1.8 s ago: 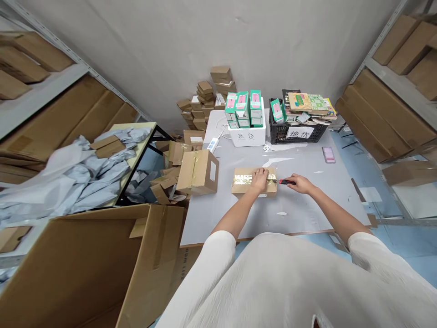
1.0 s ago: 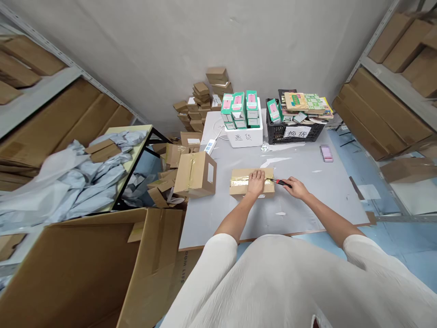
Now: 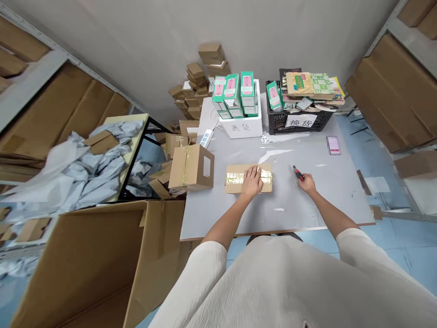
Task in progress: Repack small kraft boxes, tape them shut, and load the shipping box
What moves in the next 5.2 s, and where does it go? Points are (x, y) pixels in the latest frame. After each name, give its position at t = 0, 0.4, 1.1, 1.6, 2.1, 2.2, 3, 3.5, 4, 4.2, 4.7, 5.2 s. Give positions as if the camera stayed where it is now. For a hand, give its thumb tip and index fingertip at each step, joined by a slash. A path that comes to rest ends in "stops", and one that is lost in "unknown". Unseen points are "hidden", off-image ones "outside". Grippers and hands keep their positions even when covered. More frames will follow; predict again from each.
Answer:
small kraft box: (249, 179) (249, 179) (252, 178) (256, 180) stops
red and black utility knife: (299, 174) (301, 174) (292, 180) stops
left hand: (260, 179)/(262, 167) (258, 179)/(260, 167) (248, 180)/(250, 169) (248, 183)/(239, 168) (246, 182)/(232, 168) (246, 182)/(233, 168) (246, 183)/(242, 180) (238, 183)/(239, 185) (244, 204)/(253, 193) (247, 203)/(257, 191) (242, 200)/(236, 178) (243, 193)/(243, 167)
right hand: (299, 179)/(301, 176) (298, 181)/(302, 179) (267, 177)/(266, 165) (271, 176)/(271, 167) (272, 165)/(273, 167) (272, 161)/(273, 162) (273, 164)/(272, 164) (271, 167)/(273, 168) (266, 175)/(272, 163) (264, 177)/(271, 162) (265, 176)/(272, 160) (274, 173)/(274, 160)

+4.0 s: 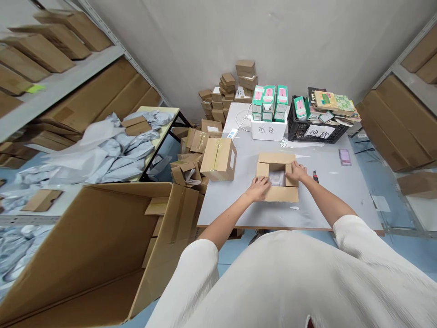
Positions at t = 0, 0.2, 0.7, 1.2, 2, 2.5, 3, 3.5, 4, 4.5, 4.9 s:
left hand: (264, 197)/(273, 187) (266, 196)/(276, 185) (262, 193)/(259, 172) (263, 187)/(264, 164) (260, 188)/(263, 163) (261, 189)/(262, 163) (260, 189)/(261, 163) (260, 190)/(260, 163) (260, 189)/(260, 164) stops
right hand: (285, 173)/(290, 163) (282, 174)/(290, 163) (283, 175)/(290, 162) (293, 172)/(293, 161) (307, 175)/(304, 165) (272, 180)/(269, 179) (264, 183)/(260, 183) (262, 182)/(260, 183) (263, 181)/(262, 182) (276, 177)/(273, 179) (279, 167)/(278, 168)

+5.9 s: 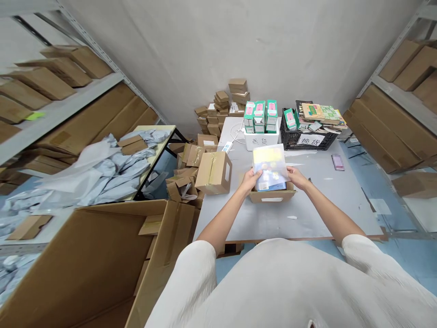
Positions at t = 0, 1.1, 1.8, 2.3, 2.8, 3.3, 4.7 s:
yellow and blue picture book: (270, 169) (290, 161) (269, 160) (268, 168) (274, 158) (266, 164) (260, 166)
translucent white foam wrap: (269, 165) (267, 182) hidden hidden hidden hidden hidden
left hand: (263, 170)/(263, 169) (257, 181)/(262, 180) (272, 162)/(272, 162) (259, 162)/(260, 163) (266, 164)/(264, 160) (262, 159)/(263, 162) (254, 164)/(255, 164)
right hand: (279, 173)/(276, 170) (299, 163)/(297, 160) (271, 172)/(269, 166) (279, 171)/(277, 167) (283, 163)/(279, 161) (272, 172)/(269, 166) (277, 173)/(277, 167)

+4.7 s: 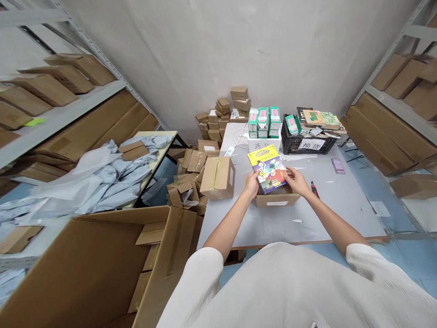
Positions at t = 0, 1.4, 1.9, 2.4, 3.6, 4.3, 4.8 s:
small kraft box: (276, 198) (276, 198) (276, 198) (276, 198) (276, 198) (277, 186) (277, 187)
yellow and blue picture book: (268, 169) (338, 134) (352, 121) (343, 121) stops
left hand: (261, 167)/(261, 167) (330, 148)/(322, 146) (340, 137)/(335, 134) (337, 136)/(331, 132) (321, 153)/(318, 150) (257, 174)/(257, 170) (253, 183)/(254, 182)
right hand: (283, 176)/(282, 169) (343, 148)/(336, 146) (351, 135)/(348, 135) (342, 131)/(339, 132) (332, 150)/(328, 149) (298, 183)/(296, 181) (296, 186)/(296, 183)

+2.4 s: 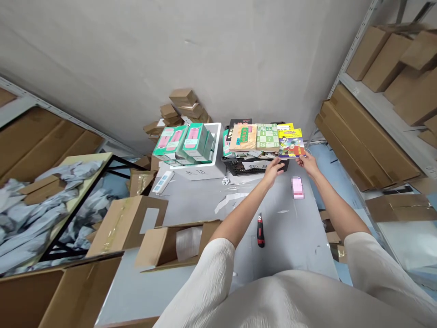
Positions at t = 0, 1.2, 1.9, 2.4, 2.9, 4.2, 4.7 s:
small kraft box: (179, 246) (179, 246) (202, 240) (217, 228) (214, 223) (106, 213) (132, 193)
left hand: (285, 164)/(281, 155) (256, 195)/(257, 188) (165, 234)/(168, 225) (163, 243)/(171, 236) (148, 254)/(164, 243) outside (40, 252)/(28, 242)
right hand: (296, 153)/(297, 152) (274, 188)/(277, 179) (230, 235)/(233, 228) (229, 236)/(235, 228) (219, 238)/(225, 226) (8, 259)/(40, 233) (70, 219)/(86, 192)

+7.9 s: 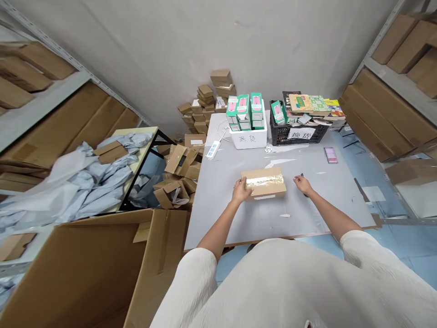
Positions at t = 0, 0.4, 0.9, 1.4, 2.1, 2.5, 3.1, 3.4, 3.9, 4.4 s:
red and black utility knife: (303, 182) (303, 183) (302, 182) (300, 178) (259, 180) (256, 182) (256, 180) (259, 181) (268, 180) (289, 177)
right hand: (294, 179)/(293, 179) (301, 187)/(302, 187) (301, 189)/(302, 186) (300, 179)/(300, 176) (262, 181)/(260, 180) (261, 182)/(259, 181) (259, 182)/(259, 182) (262, 182)/(262, 183) (272, 180)/(272, 181) (294, 177)/(292, 179)

